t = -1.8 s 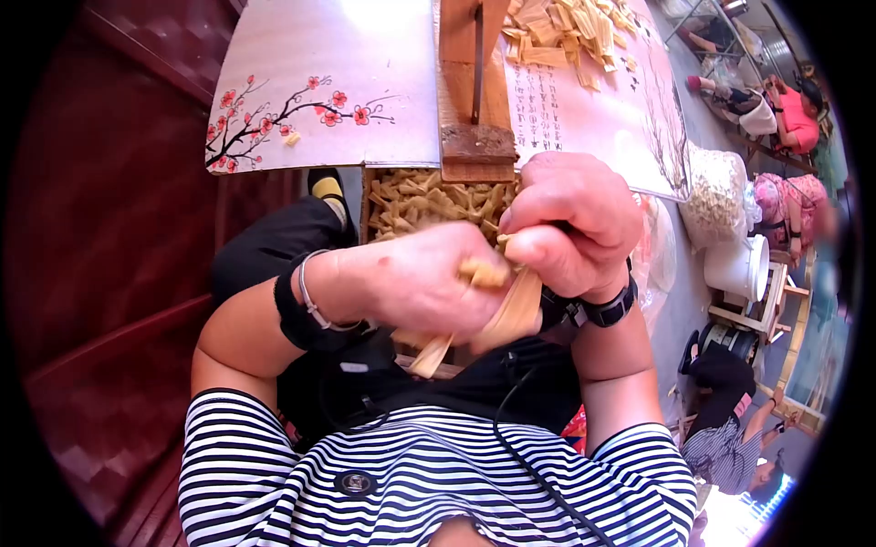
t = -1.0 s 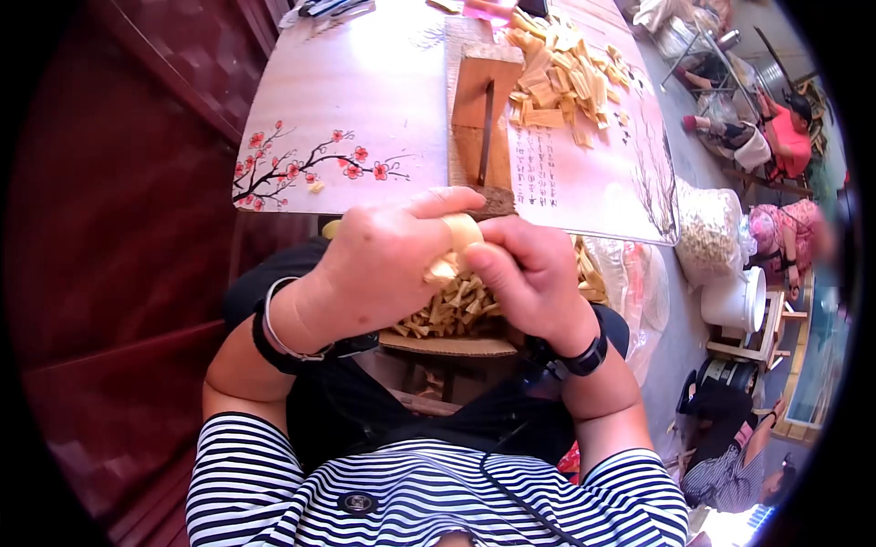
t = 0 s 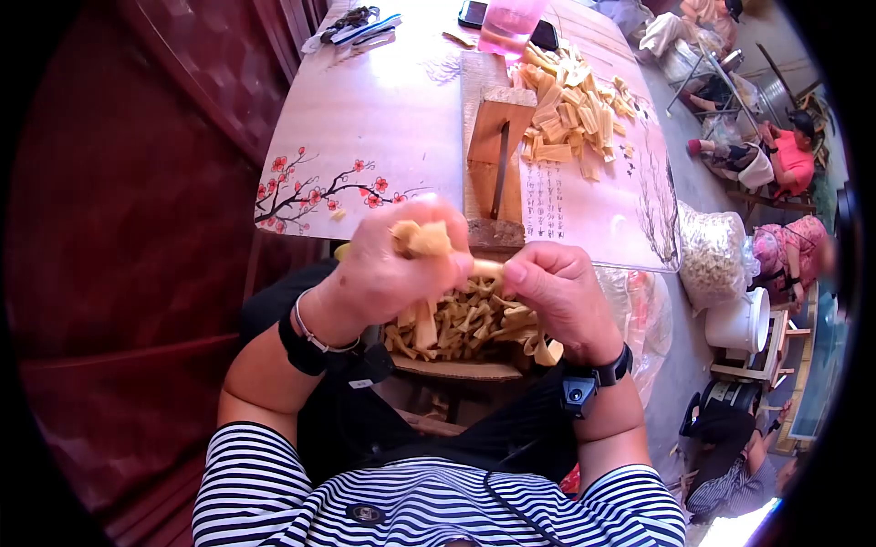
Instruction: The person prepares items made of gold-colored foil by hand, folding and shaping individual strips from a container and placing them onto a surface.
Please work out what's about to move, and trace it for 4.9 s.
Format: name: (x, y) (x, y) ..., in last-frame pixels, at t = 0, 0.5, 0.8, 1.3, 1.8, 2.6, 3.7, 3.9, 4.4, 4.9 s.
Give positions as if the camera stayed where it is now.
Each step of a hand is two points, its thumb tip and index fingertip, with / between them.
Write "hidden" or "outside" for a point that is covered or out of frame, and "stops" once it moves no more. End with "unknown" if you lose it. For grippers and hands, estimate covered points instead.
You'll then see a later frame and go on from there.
long golden strip: (490, 269) (506, 220) (530, 189) (512, 359) (480, 290) (473, 262) (499, 197) (527, 190) (512, 232) (491, 284)
bunch of golden knots: (420, 242) (425, 222) (424, 195) (474, 352) (456, 333) (367, 241) (438, 194) (437, 219) hidden hidden
left hand: (460, 263)/(461, 245) (473, 216)/(469, 206) (452, 187)/(455, 172) (486, 377)/(482, 372) (487, 298)/(478, 266) (440, 224)/(443, 212) (470, 194)/(464, 188) (471, 214)/(463, 202) (499, 260)/(503, 250) (481, 303)/(482, 274)
right hand: (507, 259)/(503, 283) (534, 218)/(533, 224) (538, 194)/(551, 202) (506, 324)/(513, 319) (486, 259)/(471, 266) (521, 264)/(502, 322) (526, 191)/(539, 193) (542, 197)/(554, 201) (468, 297)/(478, 290) (474, 275)/(460, 292)

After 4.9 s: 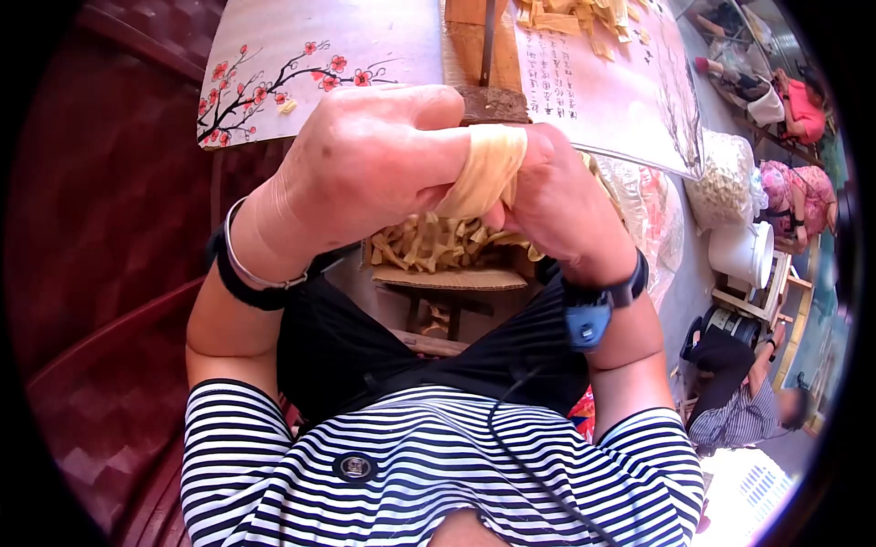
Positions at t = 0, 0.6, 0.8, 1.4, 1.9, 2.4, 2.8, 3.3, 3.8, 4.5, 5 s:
long golden strip: (490, 167) (464, 131) (478, 149) (478, 108) (518, 71) (487, 273) (455, 208) (469, 145) (497, 112) (490, 62) (440, 167)
bunch of golden knots: hidden hidden hidden hidden (359, 102) (390, 247) (373, 192) (356, 131) (343, 82) (394, 58) (299, 138)
left hand: (478, 195)/(477, 153) (448, 140)/(463, 124) (439, 113)/(441, 100) (432, 81)/(410, 82) (416, 50)/(417, 46) (470, 338)/(486, 299) (526, 250)/(490, 160) (496, 160)/(460, 116) (433, 93)/(437, 79) (437, 53)/(435, 51) (379, 78)/(410, 60)
right hand: (464, 155)/(446, 181) (459, 149)/(471, 155) (490, 133)/(488, 189) (518, 115)/(513, 123) (526, 80)/(546, 78) (529, 210)/(553, 197) (450, 188)/(431, 236) (480, 183)/(503, 174) (541, 102)/(515, 181) (529, 61)/(543, 66) (492, 168)/(519, 159)

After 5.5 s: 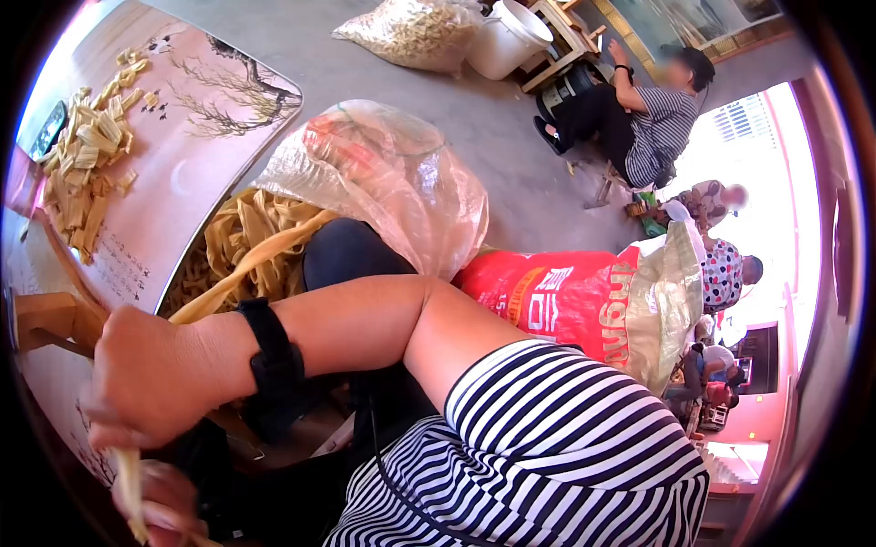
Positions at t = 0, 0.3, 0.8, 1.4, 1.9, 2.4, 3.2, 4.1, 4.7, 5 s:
long golden strip: (130, 479) (133, 497) (116, 426) (101, 432) (86, 352) (95, 383) (117, 437) (97, 425) (90, 342) (95, 356)
bunch of golden knots: (138, 513) (162, 526) (150, 459) (93, 459) (82, 398) (112, 478) (144, 476) (84, 462) (83, 393) (95, 438)
left hand: (153, 512)/(159, 484) (141, 481)/(116, 452) (130, 430)/(117, 419) (97, 447)/(100, 428) (82, 376)/(78, 365) (86, 429)/(89, 424) (123, 440)/(104, 435) (81, 448)/(87, 433) (77, 373)/(81, 375) (76, 405)/(77, 402)
right hand: (116, 435)/(134, 407) (144, 468)/(160, 484) (122, 437)/(127, 426) (104, 419)/(142, 442) (87, 328)/(91, 314) (116, 425)/(108, 423) (109, 410)/(110, 416) (94, 394)/(134, 428) (95, 317)/(100, 304) (101, 357)/(105, 343)

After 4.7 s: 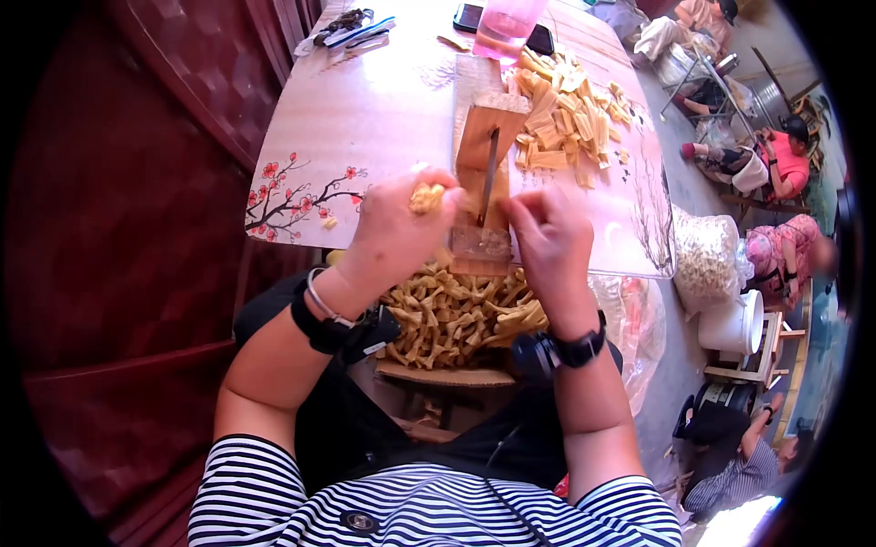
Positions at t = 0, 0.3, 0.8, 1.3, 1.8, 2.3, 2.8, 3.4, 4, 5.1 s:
long golden strip: (490, 205) (495, 221) (495, 259) (493, 304) (475, 265) (479, 291) (457, 251) (558, 297) (525, 274) (495, 332)
bunch of golden knots: (427, 200) (409, 234) (433, 265) (456, 328) (453, 300) (420, 291) (417, 250) (496, 333) (467, 310) hidden
left hand: (456, 193)/(448, 196) (453, 210)/(447, 206) (479, 274)/(481, 295) (505, 349)/(510, 303) (488, 287)/(484, 242) (459, 277)/(465, 276) (470, 275)/(469, 267) (528, 340)/(534, 324) (492, 311)/(500, 291) (489, 322)/(490, 309)
right hand: (510, 204)/(521, 207) (507, 235)/(519, 235) (475, 312)/(474, 298) (491, 266)/(486, 281) (509, 255)/(494, 248) (482, 281)/(477, 316) (482, 261)/(475, 306) (633, 219)/(603, 231) (508, 304)/(538, 240) (485, 297)/(468, 318)

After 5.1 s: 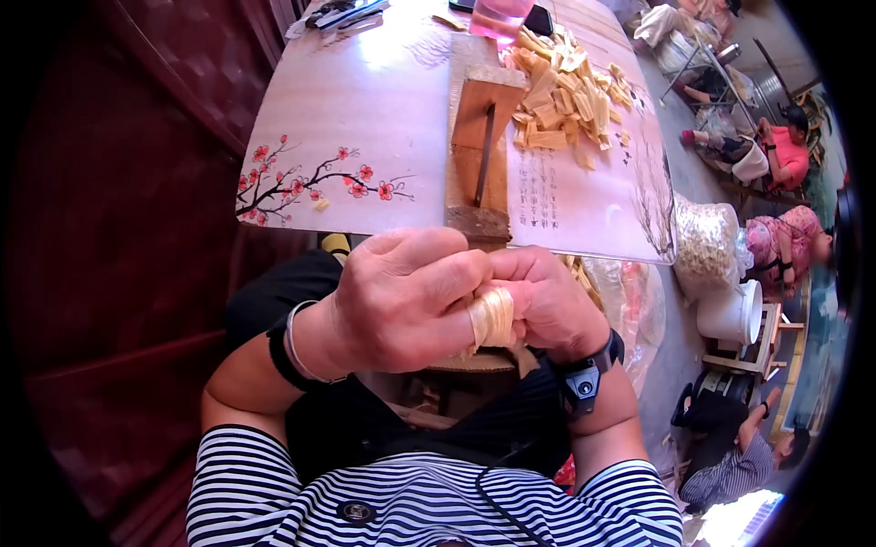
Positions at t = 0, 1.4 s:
long golden strip: (493, 317) (468, 272)
left hand: (487, 306)/(487, 293) (450, 259)/(450, 244)

